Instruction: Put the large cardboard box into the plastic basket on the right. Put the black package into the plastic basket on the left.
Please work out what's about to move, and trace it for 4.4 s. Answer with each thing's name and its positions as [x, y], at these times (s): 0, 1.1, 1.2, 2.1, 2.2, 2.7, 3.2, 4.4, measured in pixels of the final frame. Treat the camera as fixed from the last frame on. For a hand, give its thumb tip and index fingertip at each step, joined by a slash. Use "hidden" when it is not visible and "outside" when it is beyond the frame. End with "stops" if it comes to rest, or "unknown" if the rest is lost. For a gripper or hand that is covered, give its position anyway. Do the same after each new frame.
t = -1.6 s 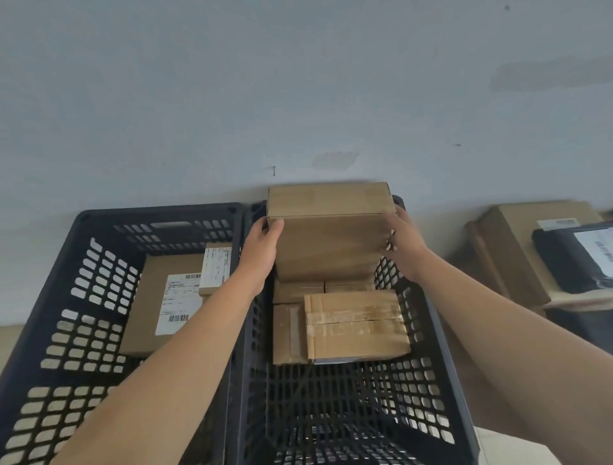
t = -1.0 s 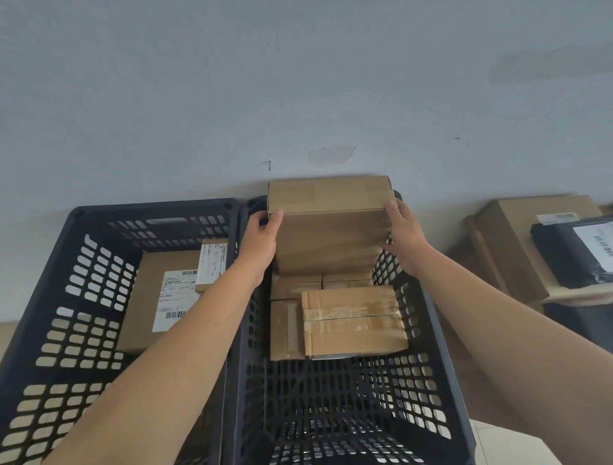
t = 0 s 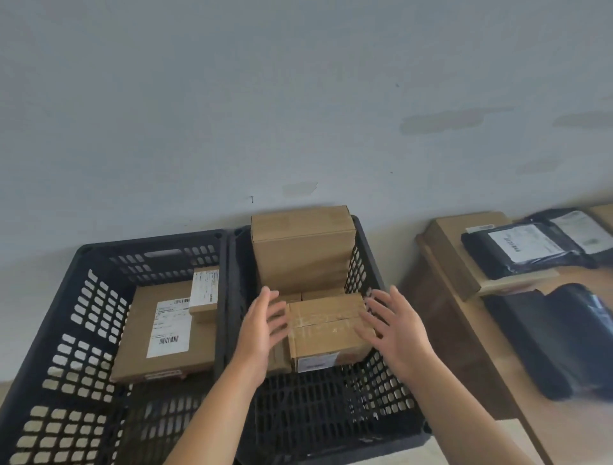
left hand: [268, 290]/[282, 292] [587, 397]/[596, 414] outside outside outside outside outside outside
right hand: [389, 290]/[371, 294] outside outside outside outside outside outside outside

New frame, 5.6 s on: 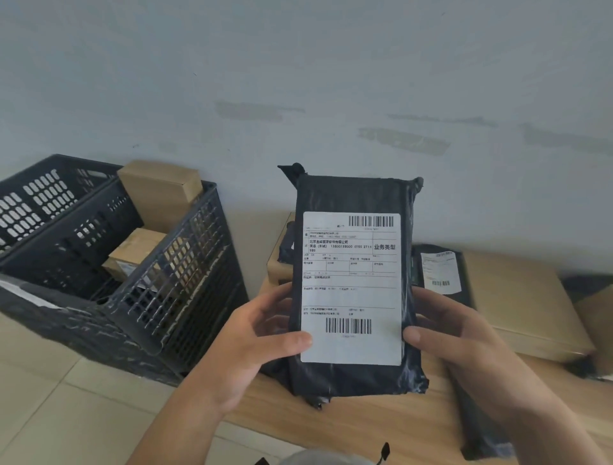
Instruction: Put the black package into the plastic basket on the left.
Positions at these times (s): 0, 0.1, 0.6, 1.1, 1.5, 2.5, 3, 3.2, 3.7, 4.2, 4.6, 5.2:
flat black package with white label: [354, 286] [366, 289] [387, 290] [349, 333] [199, 389] outside outside outside outside [24, 196] [40, 203] [45, 205]
left hand: [312, 342]/[314, 293] [326, 345]/[326, 296] [349, 349]/[342, 299] [330, 394]/[305, 344] outside/[159, 420] outside outside outside outside outside/[6, 193] outside/[4, 196] [0, 192]/[2, 198]
right hand: [400, 340]/[384, 292] [407, 339]/[391, 293] [433, 338]/[407, 293] [401, 372]/[367, 328] [255, 408]/[230, 370] outside outside outside outside [36, 210]/[42, 209] [50, 216]/[59, 217] [55, 217]/[66, 219]

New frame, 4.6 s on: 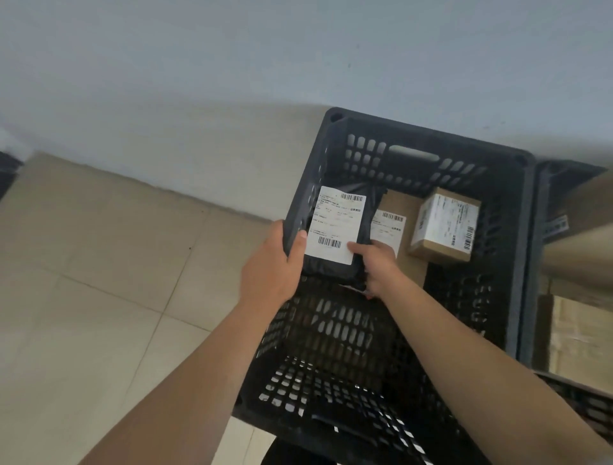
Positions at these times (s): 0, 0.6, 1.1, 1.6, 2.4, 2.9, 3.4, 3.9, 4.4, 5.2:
left hand: [303, 232]/[291, 230] [302, 233]/[286, 231] [304, 231]/[290, 234] [370, 315]/[363, 271] outside outside outside outside outside outside
right hand: [347, 247]/[350, 242] [351, 247]/[355, 241] [384, 291]/[385, 276] outside unknown

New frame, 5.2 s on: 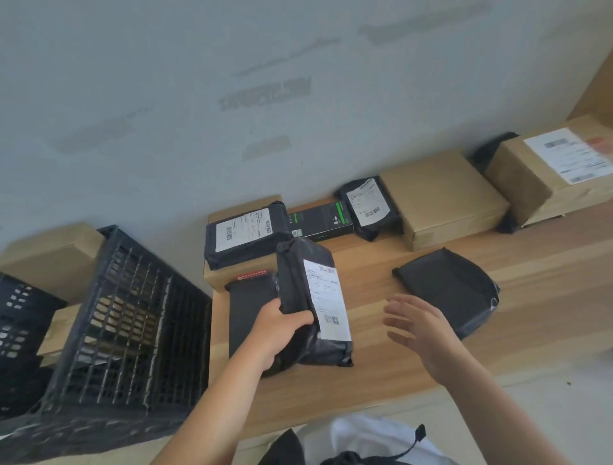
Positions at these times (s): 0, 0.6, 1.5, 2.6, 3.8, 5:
thick black package with white label: [314, 302] [413, 262] [446, 290] [268, 369] outside outside
left hand: [312, 316]/[307, 305] [386, 301]/[394, 256] [447, 321]/[435, 278] [207, 464]/[214, 393] outside outside
right hand: [390, 302]/[386, 298] [466, 289]/[438, 263] [514, 330]/[482, 295] [290, 429]/[284, 365] outside outside

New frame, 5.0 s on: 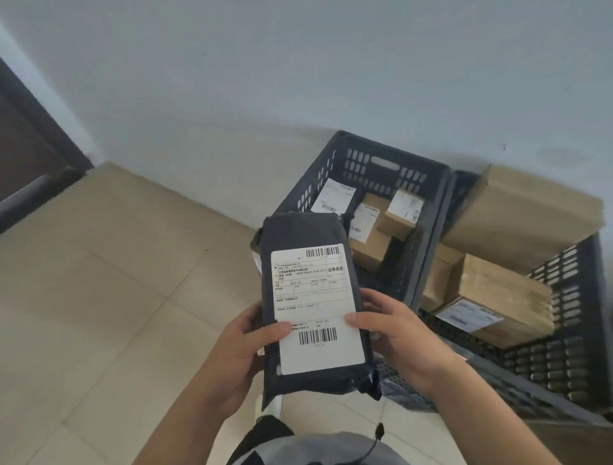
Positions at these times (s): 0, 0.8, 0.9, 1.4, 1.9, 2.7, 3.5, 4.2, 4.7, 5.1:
thick black package with white label: [314, 305] [344, 203] [348, 202] [360, 211] [368, 215] stops
left hand: [291, 330]/[289, 304] [333, 206]/[333, 201] [337, 201]/[336, 198] [361, 190]/[346, 198] [336, 229]/[342, 209] [327, 229]/[347, 197] [333, 233]/[347, 209] [319, 216]/[345, 198] [319, 221]/[344, 198] [326, 226]/[330, 212]
right hand: [344, 317]/[341, 296] [371, 239]/[364, 243] [368, 232]/[361, 235] [372, 231]/[369, 238] [371, 224]/[370, 231] [365, 230]/[369, 239] [368, 232]/[368, 234] [350, 233]/[363, 216] [351, 234]/[362, 216] [336, 235]/[345, 222]

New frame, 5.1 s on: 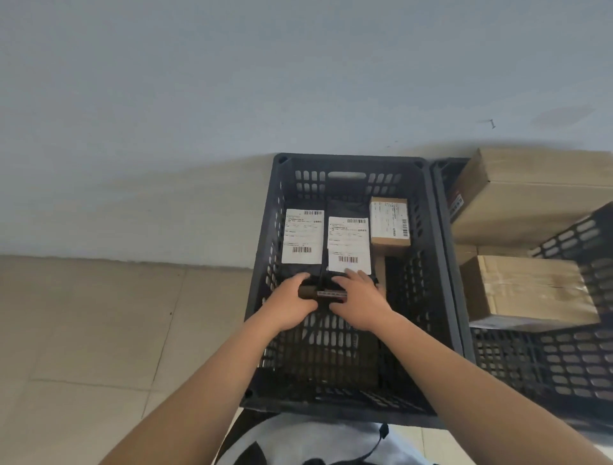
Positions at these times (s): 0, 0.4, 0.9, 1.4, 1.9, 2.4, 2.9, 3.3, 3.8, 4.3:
left hand: [316, 302]/[311, 272] [305, 340]/[309, 317] [281, 415]/[291, 397] outside outside outside outside outside outside outside
right hand: [330, 301]/[332, 273] [324, 328]/[325, 306] [328, 392]/[324, 366] outside outside outside outside outside outside outside

